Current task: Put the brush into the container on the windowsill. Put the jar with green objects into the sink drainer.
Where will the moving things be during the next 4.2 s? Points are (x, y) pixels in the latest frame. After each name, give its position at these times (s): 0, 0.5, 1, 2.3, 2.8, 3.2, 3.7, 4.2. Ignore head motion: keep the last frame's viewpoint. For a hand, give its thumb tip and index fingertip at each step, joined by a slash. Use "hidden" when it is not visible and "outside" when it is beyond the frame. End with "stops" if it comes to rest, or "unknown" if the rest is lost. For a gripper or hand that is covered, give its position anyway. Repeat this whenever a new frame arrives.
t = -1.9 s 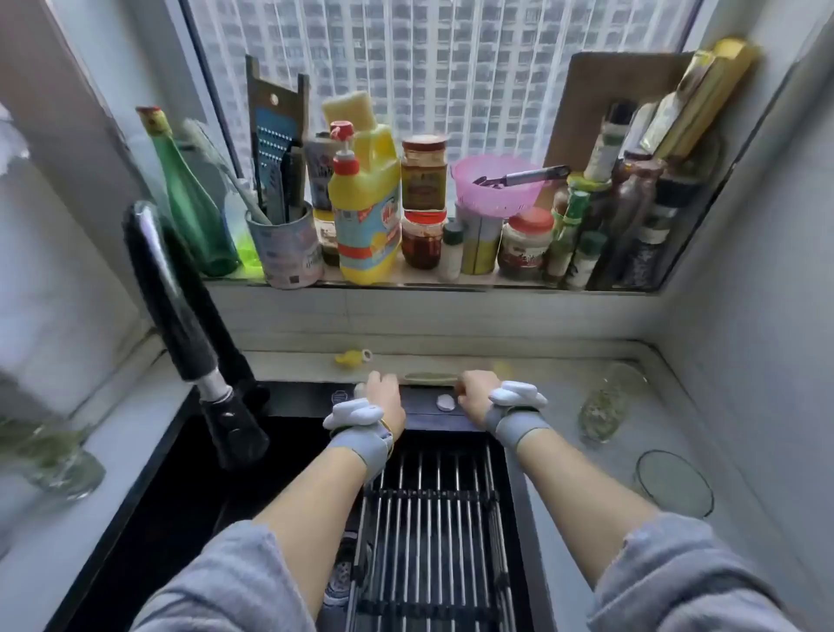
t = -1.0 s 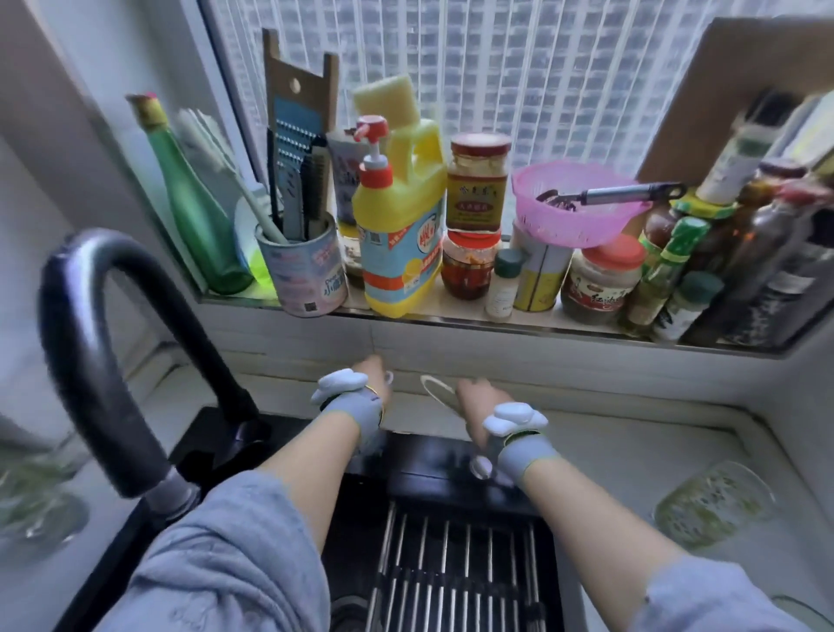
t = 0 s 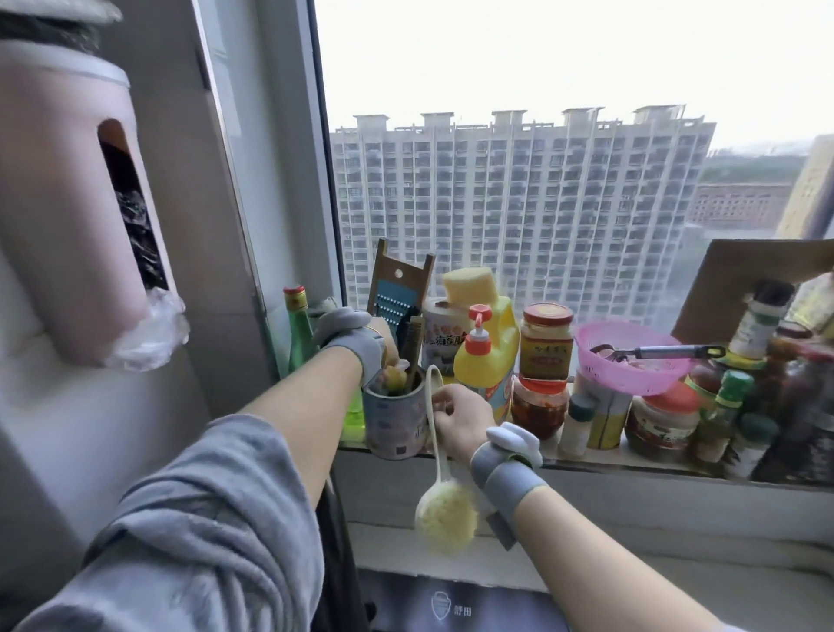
long-handled dish brush with pale yellow bristles: (439, 476) (377, 372) (380, 316) (372, 373) stops
left hand: (394, 355)/(398, 352) (400, 340)/(382, 349) (393, 261)/(375, 259) (293, 325)/(297, 329) outside outside outside outside
right hand: (439, 407)/(430, 401) (390, 367)/(393, 373) (380, 347)/(380, 366) (400, 452)/(397, 443) outside outside outside outside

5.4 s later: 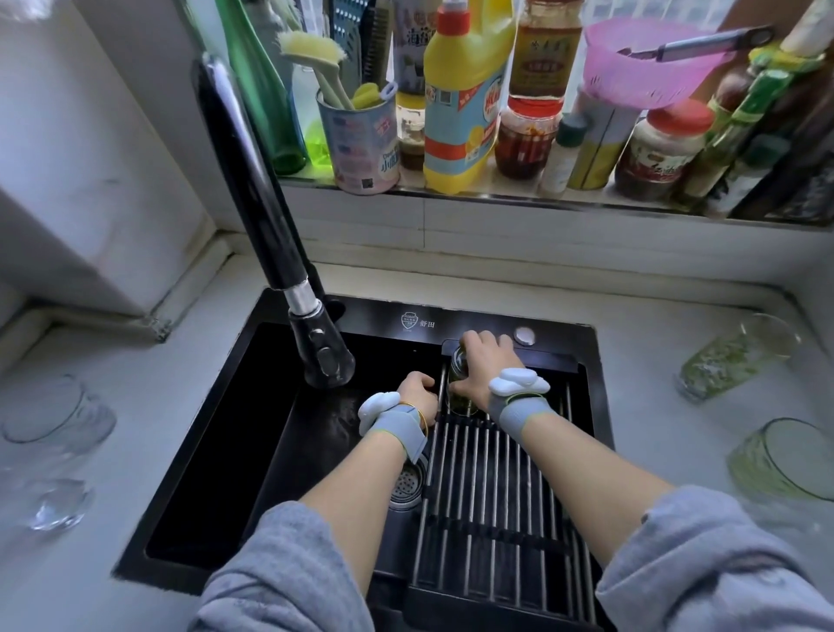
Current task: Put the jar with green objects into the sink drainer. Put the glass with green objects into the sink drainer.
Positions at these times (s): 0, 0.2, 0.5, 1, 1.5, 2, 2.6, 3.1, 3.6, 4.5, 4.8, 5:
tall glass with green leaf pattern: (460, 386) (459, 386) (461, 385) (472, 370) (472, 370) (472, 370) (472, 370) (473, 389) (475, 386) (485, 387) stops
tall glass with green leaf pattern: (732, 360) (732, 360) (732, 360) (732, 360) (732, 360) (731, 359) (582, 305) (549, 357) (521, 392) stops
left hand: (423, 399)/(428, 384) (424, 399)/(428, 383) (425, 397)/(432, 383) (482, 423)/(488, 425) (699, 348)/(671, 311) (759, 361)/(763, 312) (566, 268)/(557, 282) (491, 368)/(481, 320) (466, 377)/(482, 346) (480, 382)/(490, 340) (477, 379)/(481, 346) (481, 380)/(483, 346)
right hand: (452, 383)/(467, 349) (447, 383)/(467, 348) (454, 391)/(466, 338) (547, 393)/(541, 351) (760, 373)/(744, 353) (812, 374)/(797, 368) (644, 296)/(627, 311) (556, 319)/(577, 310) (516, 384)/(530, 347) (529, 389)/(528, 351) stops

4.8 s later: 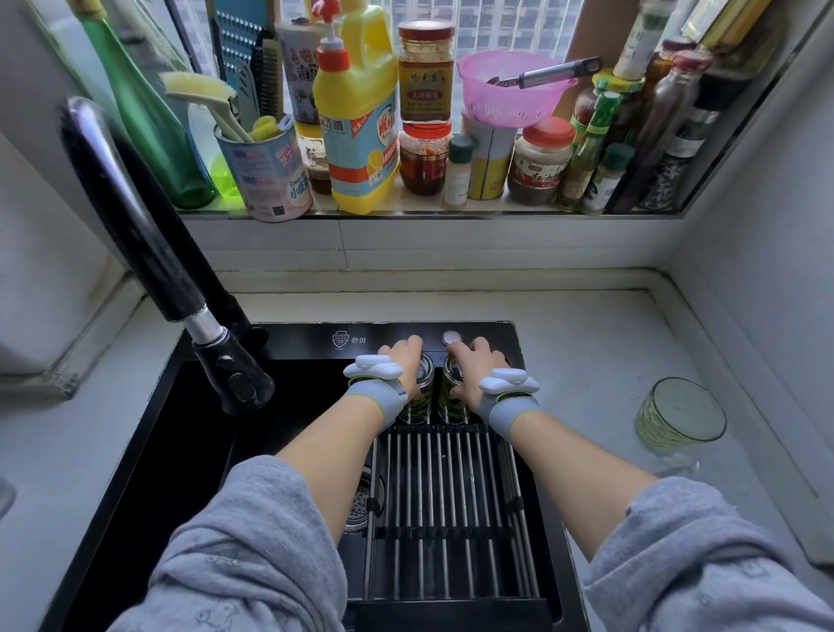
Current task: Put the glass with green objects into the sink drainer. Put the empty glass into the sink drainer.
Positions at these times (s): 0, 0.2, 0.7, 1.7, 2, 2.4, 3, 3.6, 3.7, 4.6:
small clear glass mug: (675, 464) (675, 464) (675, 464) (675, 464) (675, 464) (680, 495) (584, 459) (432, 451) (432, 452) (419, 438)
left hand: (410, 386)/(411, 354) (414, 387)/(413, 354) (418, 388)/(414, 353) (506, 377)/(516, 341) (599, 452)/(605, 417) (623, 478)/(626, 446) (578, 482)/(558, 424) (423, 459)/(406, 437) (419, 454)/(399, 430) (422, 458)/(399, 421)
right hand: (458, 386)/(456, 354) (461, 384)/(456, 351) (463, 391)/(458, 346) (572, 398)/(562, 372) (702, 452)/(692, 426) (712, 481)/(705, 461) (614, 432)/(624, 425) (461, 446)/(465, 434) (459, 451)/(460, 428) (417, 464)/(426, 438)

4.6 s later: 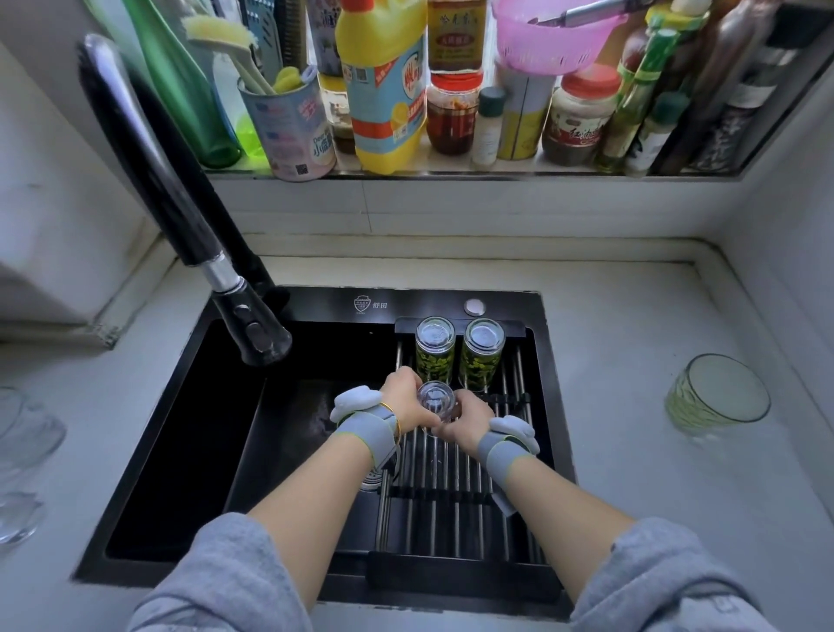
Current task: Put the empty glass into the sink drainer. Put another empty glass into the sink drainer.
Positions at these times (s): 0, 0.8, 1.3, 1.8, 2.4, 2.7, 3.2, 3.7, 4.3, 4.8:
small clear glass mug: (16, 517) (16, 517) (16, 517) (52, 496) (95, 472) (252, 452) (465, 431) (493, 409) (477, 401) (479, 396)
left hand: (438, 422)/(417, 386) (388, 416)/(389, 395) (195, 480)/(204, 452) outside (24, 455)/(27, 440) (191, 427)/(195, 459) (407, 390)/(409, 431) (441, 411)/(429, 377) (425, 414)/(438, 373) (439, 416)/(416, 379)
right hand: (434, 428)/(444, 404) (438, 472)/(445, 473) (274, 473)/(273, 466) (130, 507)/(142, 497) (185, 480)/(172, 481) (282, 445)/(257, 434) (464, 423)/(468, 424) (489, 417)/(508, 396) (472, 411)/(488, 388) (464, 412)/(496, 390)

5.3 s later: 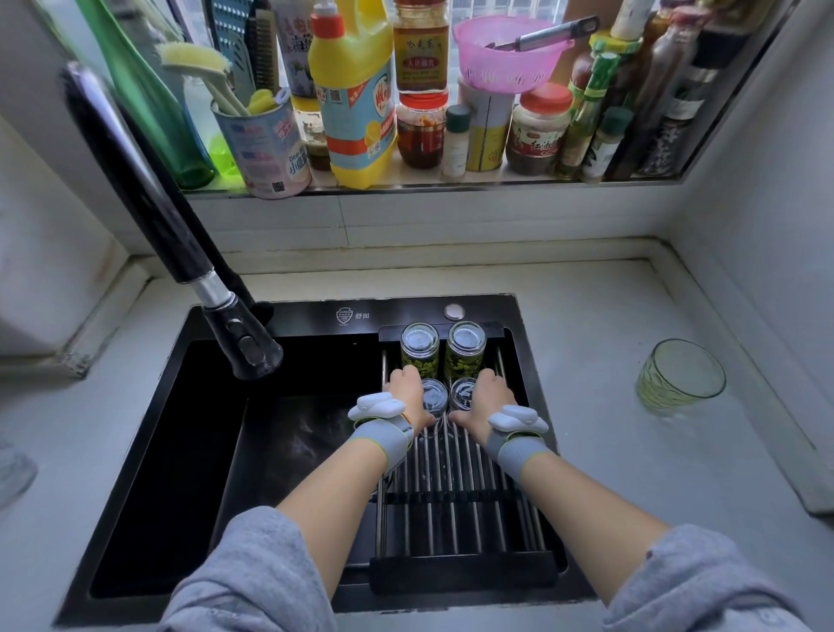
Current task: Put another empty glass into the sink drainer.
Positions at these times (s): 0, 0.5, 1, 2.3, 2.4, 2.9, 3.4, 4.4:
left hand: (438, 419)/(412, 385) (433, 419)/(410, 385) (434, 421)/(409, 386) (415, 410)/(437, 367) (411, 407)/(444, 370) (411, 414)/(412, 389) (427, 411)/(405, 385) (438, 413)/(407, 387)
right hand: (447, 410)/(480, 385) (445, 412)/(479, 386) (445, 414)/(479, 388) (478, 422)/(464, 382) (475, 419)/(462, 387) (474, 404)/(486, 388) (464, 409)/(481, 390) (459, 409)/(481, 389)

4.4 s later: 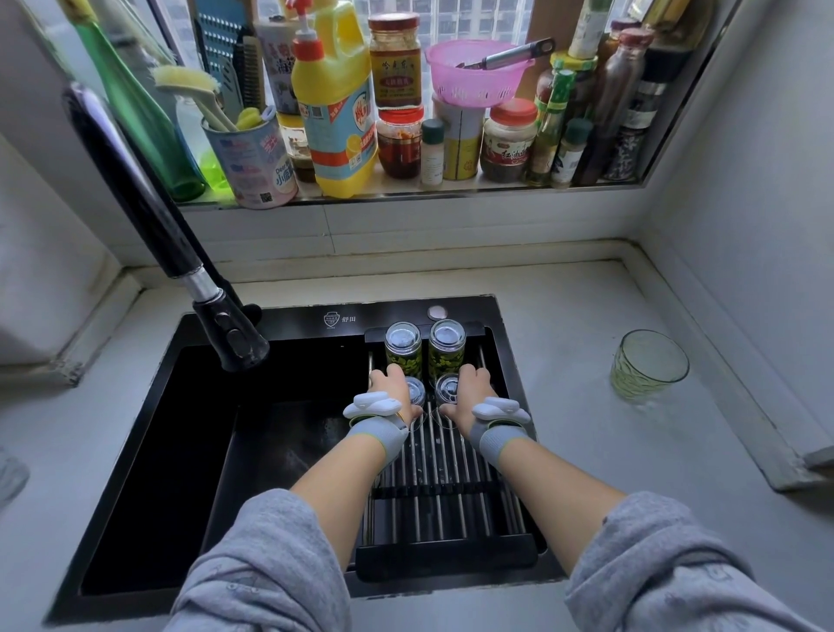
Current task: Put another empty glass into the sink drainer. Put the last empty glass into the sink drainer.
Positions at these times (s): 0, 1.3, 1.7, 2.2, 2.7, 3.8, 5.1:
wide green-tinted textured glass: (648, 365) (653, 363) (553, 429) (422, 474) (414, 464) (406, 454) (406, 454)
wide clear glass tumbler: (10, 477) (10, 477) (10, 477) (10, 477) (10, 477) (10, 477) (36, 450)
left hand: (422, 407)/(392, 384) (523, 395)/(520, 371) (513, 443)/(485, 408) (430, 505)/(400, 455) (417, 485)/(393, 453) (375, 443)/(363, 429) (25, 439)/(1, 427)
right hand: (442, 403)/(463, 384) (648, 387)/(639, 374) (576, 385)/(562, 399) (461, 457)/(457, 468) (435, 451)/(435, 457) (425, 428)/(424, 440) (167, 473)/(166, 485)

